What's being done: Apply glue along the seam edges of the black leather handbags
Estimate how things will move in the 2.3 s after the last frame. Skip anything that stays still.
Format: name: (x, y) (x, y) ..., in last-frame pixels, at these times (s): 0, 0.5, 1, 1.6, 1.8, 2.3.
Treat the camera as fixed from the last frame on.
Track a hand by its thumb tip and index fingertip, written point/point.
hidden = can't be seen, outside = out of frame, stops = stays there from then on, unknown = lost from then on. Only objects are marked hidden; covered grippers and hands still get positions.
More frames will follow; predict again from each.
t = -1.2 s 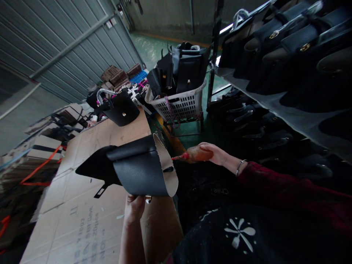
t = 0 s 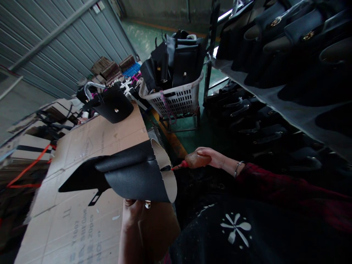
black leather handbag: (136, 173) (138, 173) (138, 174) (140, 175) (141, 176) (142, 181)
left hand: (145, 196)/(136, 206) (145, 197)/(137, 206) (147, 197)/(140, 206) (147, 197)/(143, 200) (148, 198)/(143, 203) (149, 203)/(141, 213)

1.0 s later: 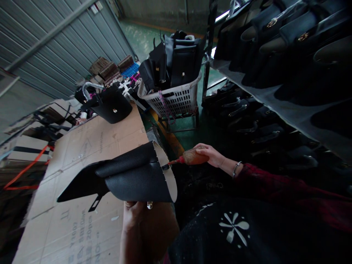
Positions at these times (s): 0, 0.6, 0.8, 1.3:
black leather handbag: (137, 175) (139, 175) (140, 176) (141, 181)
left hand: (146, 198)/(139, 206) (146, 197)/(142, 200) (147, 199)/(142, 204) (148, 204)/(140, 213)

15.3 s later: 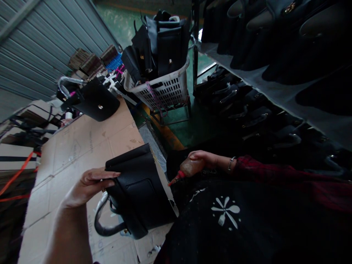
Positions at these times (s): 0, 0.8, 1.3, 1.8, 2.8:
black leather handbag: (140, 189) (140, 193) (102, 162) (111, 179) (115, 162)
glue bottle with red nozzle: (191, 167) (191, 168) (192, 153) (185, 147) (177, 141)
left hand: (113, 180)/(118, 175) (116, 184)/(117, 178) (66, 197)/(80, 194) (74, 219)/(87, 216) (77, 188)/(87, 183)
right hand: (191, 158)/(189, 160) (190, 158)/(186, 164) (194, 143)/(187, 148) (189, 138)/(186, 138) (179, 134)/(179, 135)

